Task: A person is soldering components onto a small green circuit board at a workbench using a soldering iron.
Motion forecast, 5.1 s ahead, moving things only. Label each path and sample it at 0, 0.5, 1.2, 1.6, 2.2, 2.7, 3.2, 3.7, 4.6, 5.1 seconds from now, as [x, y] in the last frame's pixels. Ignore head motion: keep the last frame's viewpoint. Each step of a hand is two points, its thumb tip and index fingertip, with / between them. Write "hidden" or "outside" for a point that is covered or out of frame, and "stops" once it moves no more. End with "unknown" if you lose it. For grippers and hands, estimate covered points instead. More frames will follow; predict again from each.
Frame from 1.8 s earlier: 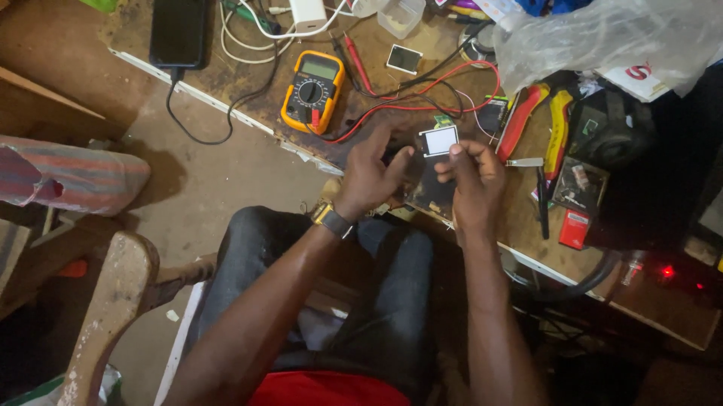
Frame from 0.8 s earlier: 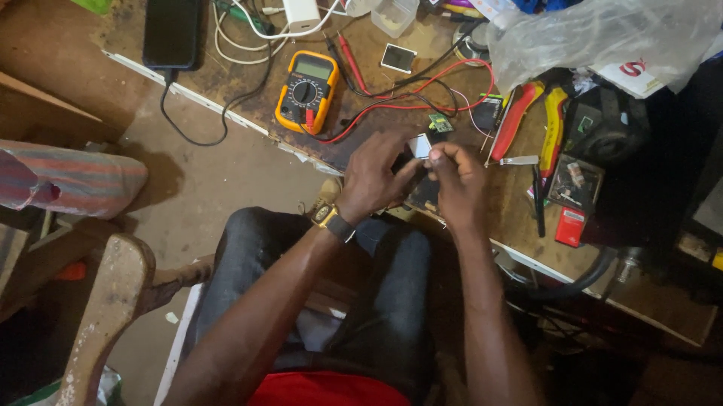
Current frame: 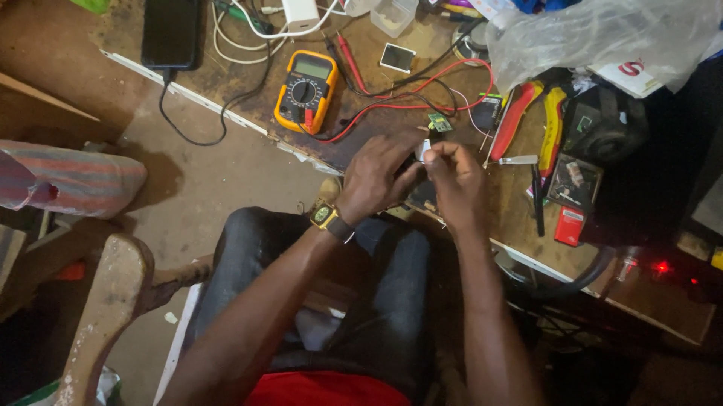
left hand: [426, 169]/[425, 141] [425, 169]/[429, 140] [431, 173]/[428, 149] [434, 179]/[429, 144] [418, 168]/[420, 140] [402, 165]/[413, 140] [408, 154]/[407, 148] [411, 150]/[408, 141] [414, 161]/[412, 153] [414, 158]/[405, 161]
right hand: [431, 155]/[428, 156] [437, 154]/[431, 159] [435, 154]/[428, 157] [431, 156]/[425, 160] [433, 155]/[427, 159] [443, 150]/[443, 140] [432, 156]/[442, 134] [437, 156]/[438, 141] stops

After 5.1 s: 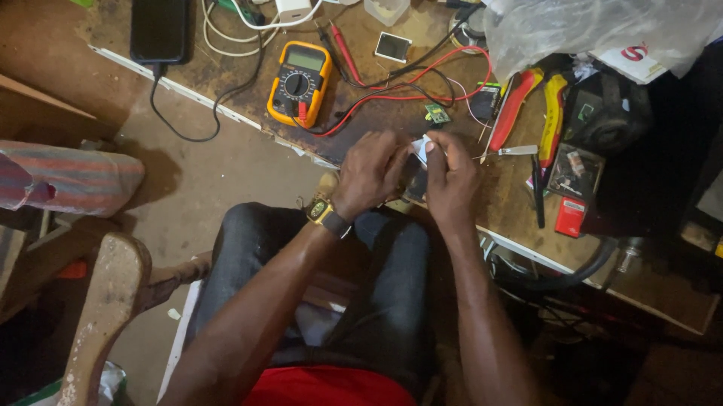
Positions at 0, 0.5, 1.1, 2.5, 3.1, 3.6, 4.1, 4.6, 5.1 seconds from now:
white square backing panel with dark rim: [423, 149] [430, 148] [433, 146] [439, 147] [441, 142] [424, 145] [445, 132] stops
small white LCD with orange ribbon cable: [413, 144] [414, 142] [411, 140] [408, 134] [392, 128] [393, 139] [398, 146] [399, 155] [397, 157]
left hand: [410, 149]/[400, 153] [411, 144]/[401, 147] [404, 145]/[399, 139] [396, 133]/[390, 132] [388, 127]/[383, 117] [387, 129]/[394, 119] [391, 136]/[399, 127] [397, 138]/[405, 133] [396, 135]/[392, 136]
right hand: [434, 142]/[429, 133] [435, 141]/[431, 133] [442, 140]/[437, 134] [452, 140]/[450, 136] [430, 145]/[446, 120] [410, 154]/[416, 128] [392, 167]/[412, 130] [386, 174]/[412, 147] [391, 166]/[410, 145]

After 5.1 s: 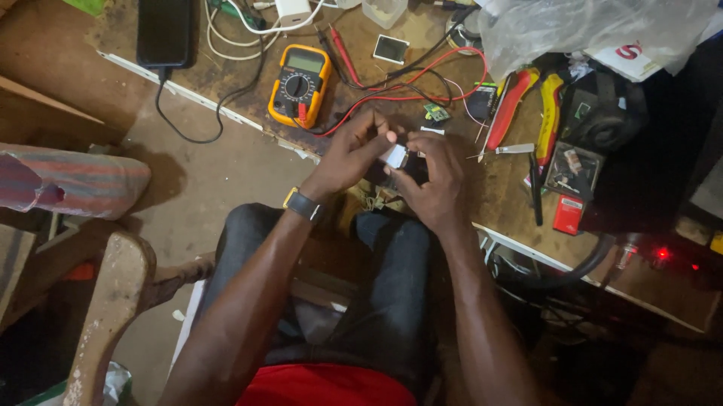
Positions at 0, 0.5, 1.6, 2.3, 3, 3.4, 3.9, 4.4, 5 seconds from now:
small white LCD with orange ribbon cable: [395, 156] [396, 151] [398, 155] [397, 153] [405, 149] stops
left hand: [395, 134]/[391, 136] [394, 136]/[391, 122] [408, 149]/[408, 137] [408, 151]/[409, 135] [397, 139]/[395, 133] [386, 170]/[393, 163] [370, 204]/[385, 208] [470, 203]/[479, 208] [421, 205]/[428, 205]
right hand: [389, 165]/[408, 144] [395, 164]/[412, 136] [425, 149]/[420, 138] [439, 143]/[432, 129] [419, 164]/[419, 152] [421, 157]/[421, 149] [425, 149]/[425, 145] [441, 143]/[441, 138] [446, 143]/[445, 139]

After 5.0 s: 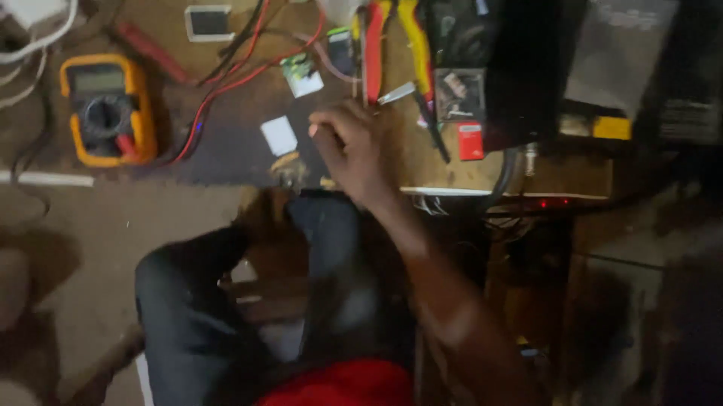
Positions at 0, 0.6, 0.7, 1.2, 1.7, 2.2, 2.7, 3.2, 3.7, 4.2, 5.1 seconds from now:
left hand: [330, 189]/[337, 186] [286, 199]/[291, 192] [287, 205]/[290, 197] [363, 208]/[364, 186] [259, 136]/[256, 119] [278, 158]/[262, 138] [287, 157]/[267, 133] [289, 161]/[266, 142] [283, 161]/[266, 144] [286, 156]/[267, 141] [378, 189]/[353, 197]
right hand: [315, 125]/[312, 121] [314, 129]/[309, 125] [310, 127]/[307, 124] [311, 128]/[311, 124] [307, 152]/[304, 138] [305, 165]/[300, 152] [323, 157]/[308, 156] [316, 150]/[302, 150] [341, 141]/[328, 132] [435, 186]/[431, 175] outside

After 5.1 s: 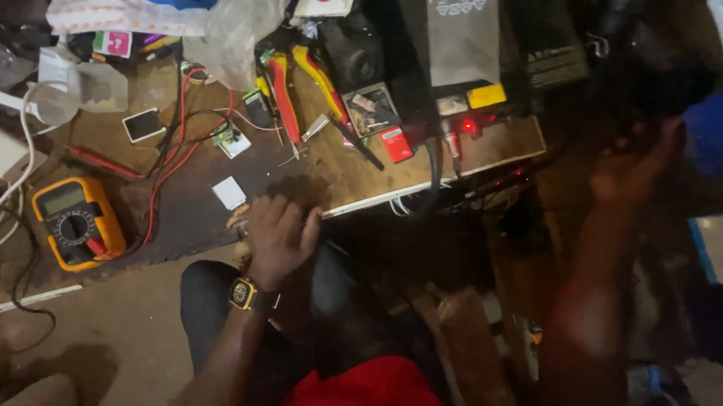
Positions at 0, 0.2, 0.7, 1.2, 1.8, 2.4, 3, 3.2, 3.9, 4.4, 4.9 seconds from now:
black-handled soldering iron: hidden hidden hidden [421, 172] [333, 182] [325, 188] [323, 191] stops
left hand: [317, 206]/[298, 219] [314, 204]/[300, 212] [308, 208]/[298, 214] [230, 210]/[230, 197] [204, 201]/[202, 195] [214, 205]/[210, 201] [212, 207]/[210, 202] [209, 204]/[207, 203] stops
right hand: [680, 121]/[662, 128] [687, 113]/[676, 103] [676, 240]/[660, 213] [439, 201]/[445, 164] [335, 177]/[341, 168] [333, 185]/[334, 177] [329, 191]/[329, 181] stops

